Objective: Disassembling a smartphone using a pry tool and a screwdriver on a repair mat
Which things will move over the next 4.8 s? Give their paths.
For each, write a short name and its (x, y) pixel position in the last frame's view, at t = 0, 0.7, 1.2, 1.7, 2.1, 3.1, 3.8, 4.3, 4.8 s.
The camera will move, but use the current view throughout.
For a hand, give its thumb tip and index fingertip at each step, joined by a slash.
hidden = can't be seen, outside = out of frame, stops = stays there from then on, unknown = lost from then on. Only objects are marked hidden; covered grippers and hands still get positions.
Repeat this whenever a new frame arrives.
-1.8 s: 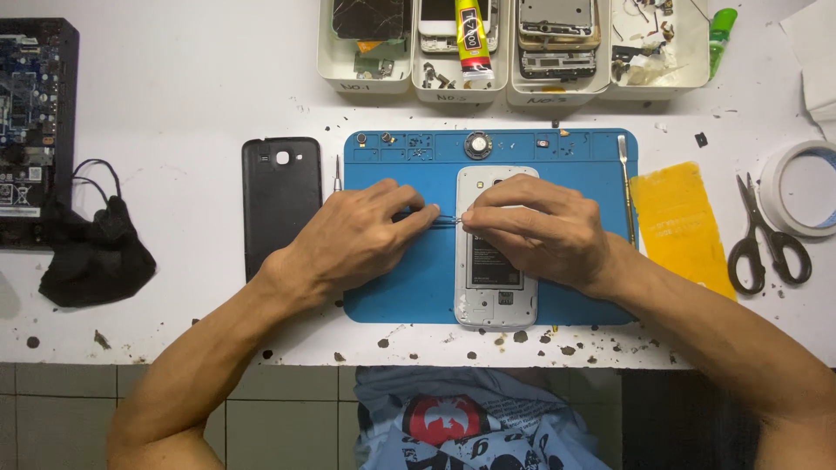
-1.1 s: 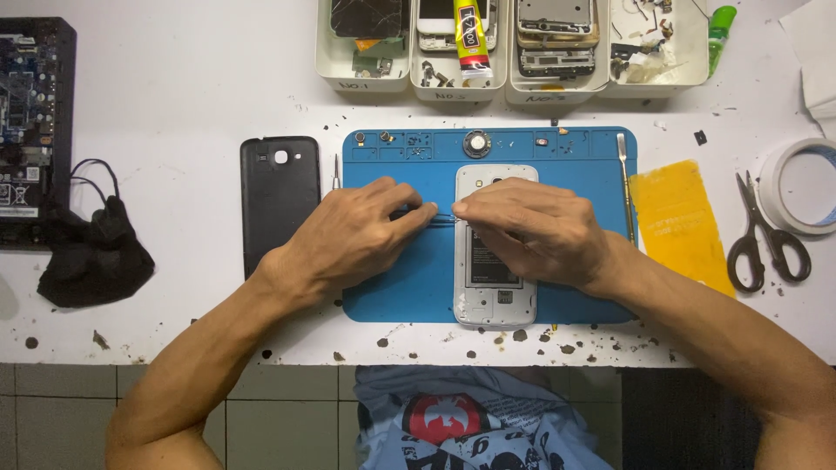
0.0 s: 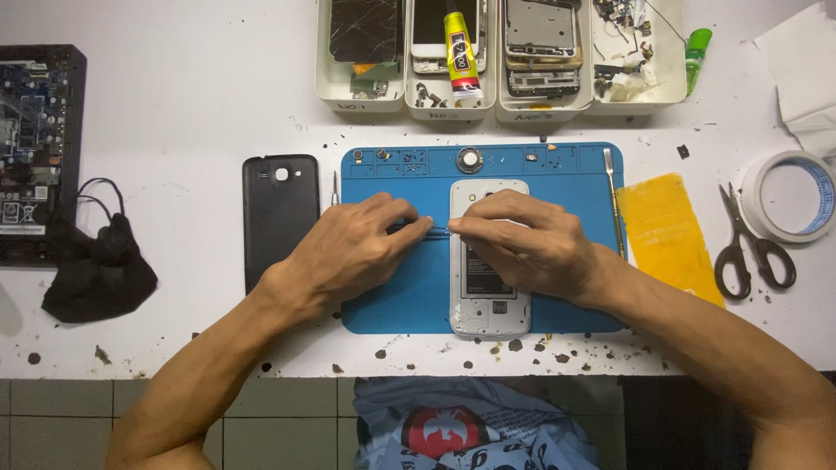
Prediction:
right hand: (467, 227)/(449, 228) (469, 228)/(455, 229) (471, 227)/(454, 227) (466, 228)/(449, 230) (466, 234)/(448, 233) (470, 231)/(454, 227) (472, 229)/(447, 223) (466, 231)/(449, 227) (470, 225)/(448, 207)

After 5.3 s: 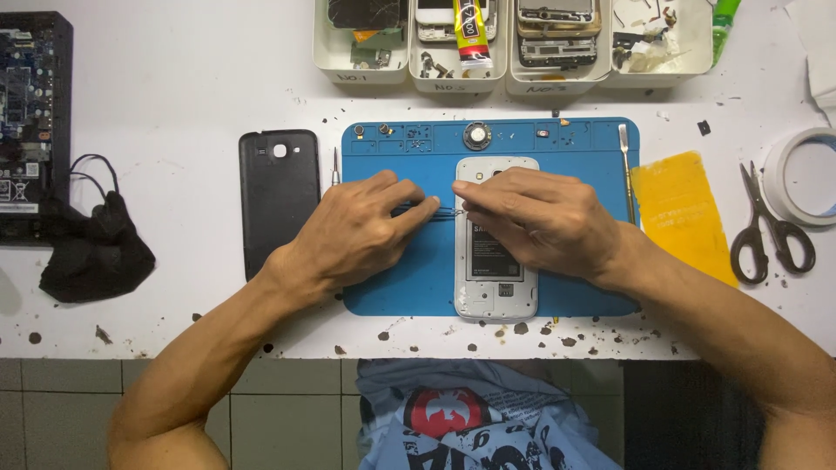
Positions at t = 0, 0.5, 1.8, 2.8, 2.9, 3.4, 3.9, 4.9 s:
right hand: (476, 206)/(452, 186) (469, 214)/(453, 202) (476, 197)/(466, 187) (482, 205)/(455, 191) (481, 202)/(454, 188) (480, 209)/(446, 192) (475, 209)/(445, 181) (476, 200)/(450, 203)

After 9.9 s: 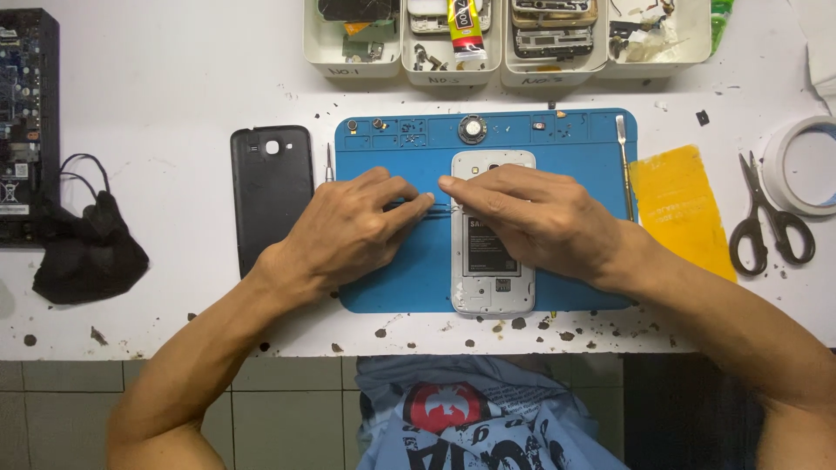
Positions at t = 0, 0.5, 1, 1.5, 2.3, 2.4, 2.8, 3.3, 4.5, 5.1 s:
metal tweezers: (439, 206) (439, 206) (439, 208) (438, 206) (440, 206) (440, 206) (441, 207) (441, 206) (427, 190) (423, 175)
left hand: (415, 206)/(426, 203) (412, 205)/(423, 202) (410, 209)/(425, 205) (411, 208)/(422, 201) (409, 208)/(426, 202) (407, 207)/(426, 201) (411, 207)/(425, 205) (407, 207)/(424, 205) (398, 190)/(412, 185) (407, 196)/(411, 176)

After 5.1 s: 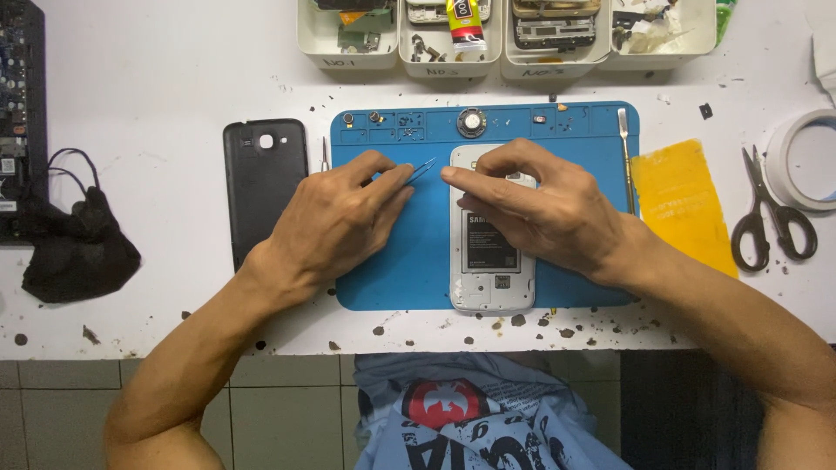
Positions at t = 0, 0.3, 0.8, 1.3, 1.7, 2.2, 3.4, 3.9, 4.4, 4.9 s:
metal tweezers: (422, 170) (422, 171) (423, 174) (428, 185) (429, 193) (430, 194) (437, 198) stops
left hand: (406, 192)/(409, 171) (406, 192)/(408, 174) (408, 194)/(410, 175) (405, 193)/(412, 182) (405, 194)/(416, 186) (407, 196)/(417, 185) (412, 200)/(427, 191) (414, 207)/(426, 197) stops
right hand: (468, 199)/(452, 173) (471, 198)/(454, 173) (468, 200)/(450, 187) (472, 196)/(456, 179) (474, 194)/(459, 184) (471, 195)/(458, 180) (470, 198)/(450, 187) (475, 189)/(449, 191) stops

